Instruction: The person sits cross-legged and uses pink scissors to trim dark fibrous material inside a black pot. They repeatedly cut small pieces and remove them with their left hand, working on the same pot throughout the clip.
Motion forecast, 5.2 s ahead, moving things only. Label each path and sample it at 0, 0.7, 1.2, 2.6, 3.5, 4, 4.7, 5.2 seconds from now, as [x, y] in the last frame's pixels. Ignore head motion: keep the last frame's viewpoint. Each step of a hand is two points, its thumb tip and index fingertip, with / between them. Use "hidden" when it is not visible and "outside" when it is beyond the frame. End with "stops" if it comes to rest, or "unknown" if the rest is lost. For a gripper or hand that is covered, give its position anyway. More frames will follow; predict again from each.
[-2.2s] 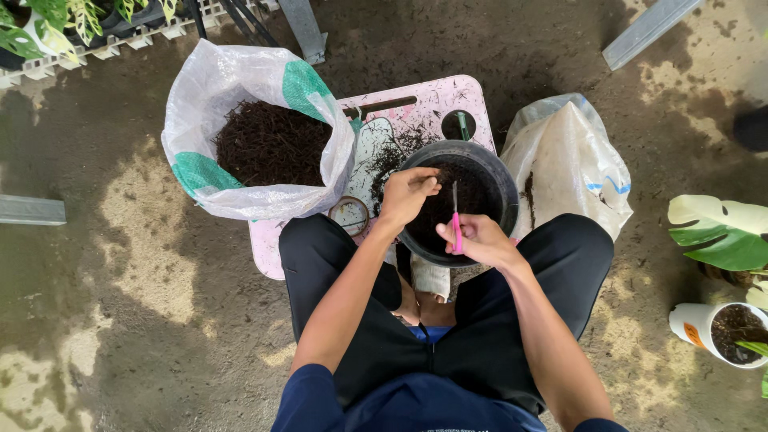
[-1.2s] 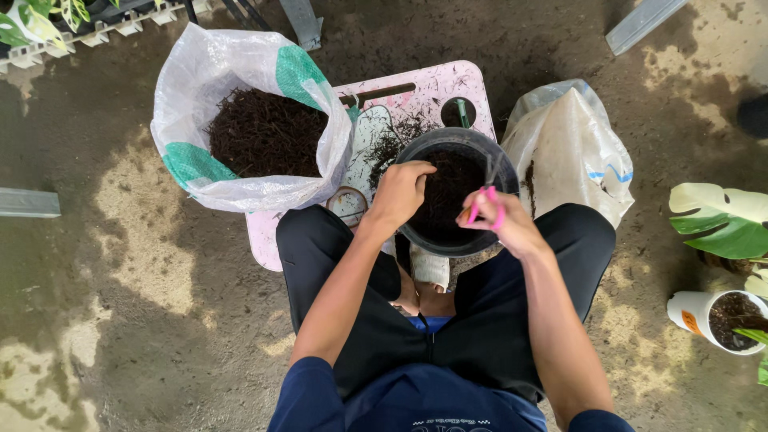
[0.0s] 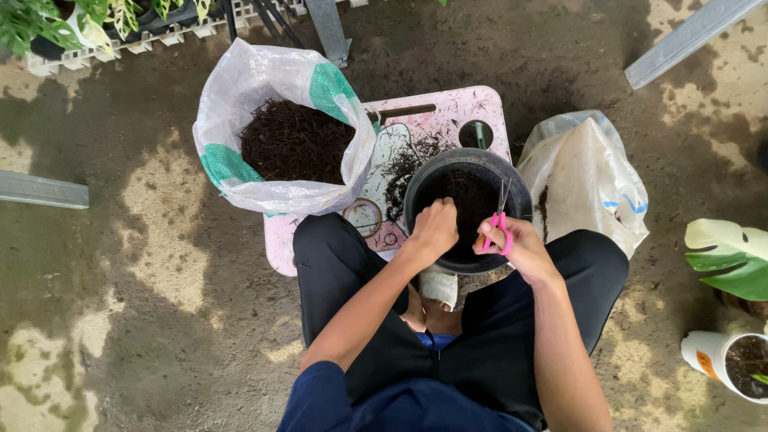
pink scissors: [499, 222] [498, 222] [493, 223] [476, 226] [470, 230] [481, 225] [524, 219] [525, 216]
dark fibrous clump: hidden hidden hidden [456, 191] [447, 192] [433, 189] hidden hidden
left hand: [449, 226]/[447, 208] [445, 232]/[442, 201] [451, 210]/[451, 203] [463, 195]/[462, 195] [454, 193]/[454, 188] [451, 186]/[449, 172] [435, 217]/[439, 210] [479, 187]/[452, 203]
right hand: [485, 224]/[479, 232] [482, 227]/[477, 231] [478, 230]/[474, 232] [458, 233]/[466, 243] [453, 237]/[465, 248] [466, 227]/[463, 233] [504, 218]/[498, 223] [506, 213]/[500, 219]

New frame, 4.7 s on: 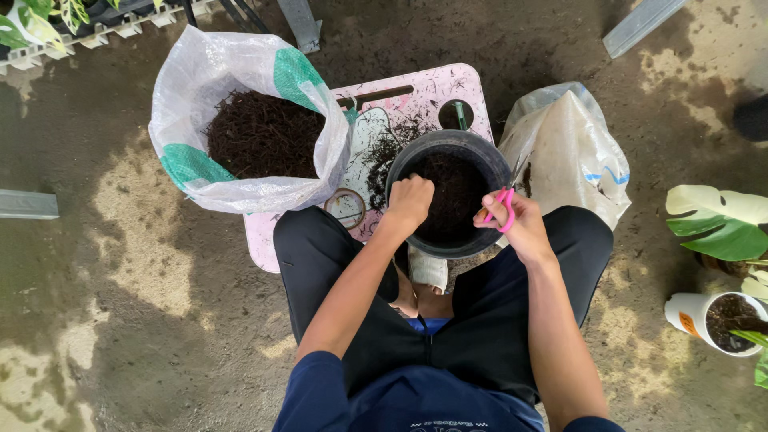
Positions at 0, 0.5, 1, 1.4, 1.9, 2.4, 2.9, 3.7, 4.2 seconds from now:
left hand: [419, 200]/[423, 192] [462, 167]/[435, 184] [454, 179]/[432, 170] [442, 224]/[443, 175] [474, 200]/[436, 165] [468, 194]/[454, 157] [457, 230]/[473, 185] [457, 189]/[458, 180] [460, 172]/[460, 174]
right hand: [488, 197]/[482, 203] [490, 193]/[484, 199] [489, 191]/[485, 192] [494, 190]/[489, 192] [495, 194]/[490, 196] [496, 193]/[490, 195] [498, 191]/[494, 191] [490, 195]/[487, 197] [484, 199]/[482, 201]

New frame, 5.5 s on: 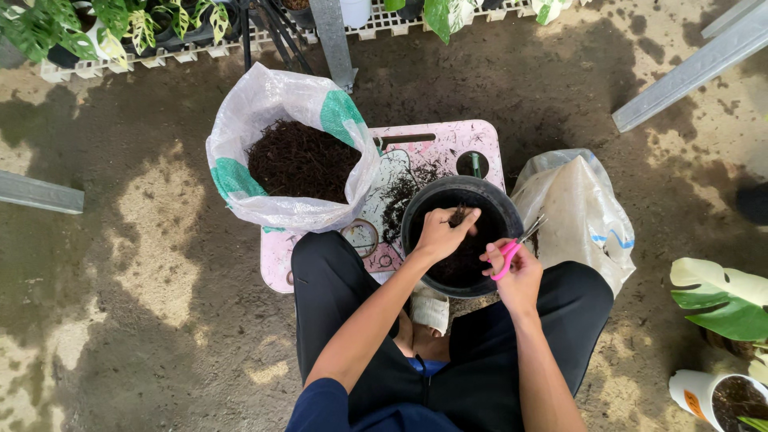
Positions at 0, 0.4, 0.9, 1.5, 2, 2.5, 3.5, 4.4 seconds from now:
pink scissors: [514, 246] [504, 249] [503, 250] [486, 251] [476, 252] [476, 252] [470, 255] [477, 250]
left hand: [479, 212]/[471, 227] [484, 217]/[473, 229] [470, 221]/[462, 233] [458, 214]/[463, 201] [456, 217]/[459, 210] [456, 226]/[459, 219] [458, 221]/[458, 217] [454, 217]/[454, 207]
right hand: [489, 246]/[490, 245] [481, 249]/[486, 249] [479, 249]/[483, 250] [466, 261]/[476, 261] [459, 264]/[470, 262] [461, 258]/[472, 271] [454, 258]/[465, 273] [459, 252]/[464, 268]

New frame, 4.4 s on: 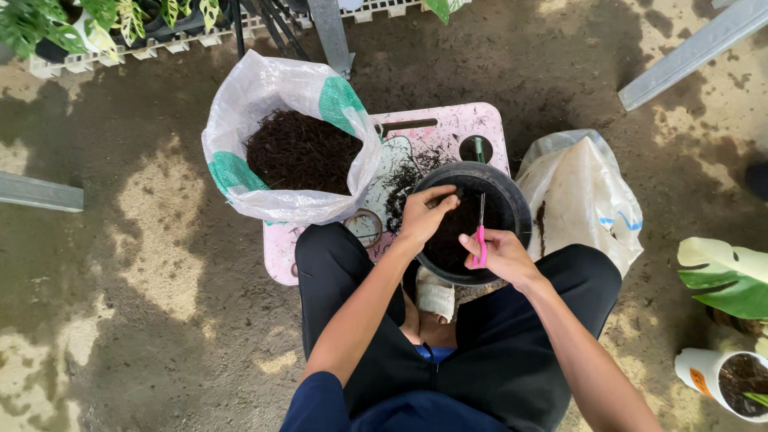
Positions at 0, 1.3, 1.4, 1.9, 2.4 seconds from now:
dark fibrous clump: [450, 197] [458, 212] [460, 211] [457, 208] [455, 198]
left hand: [456, 201]/[456, 190] [463, 213]/[463, 211] [464, 214]/[464, 212] [460, 209]/[460, 205] [453, 201]/[456, 187]

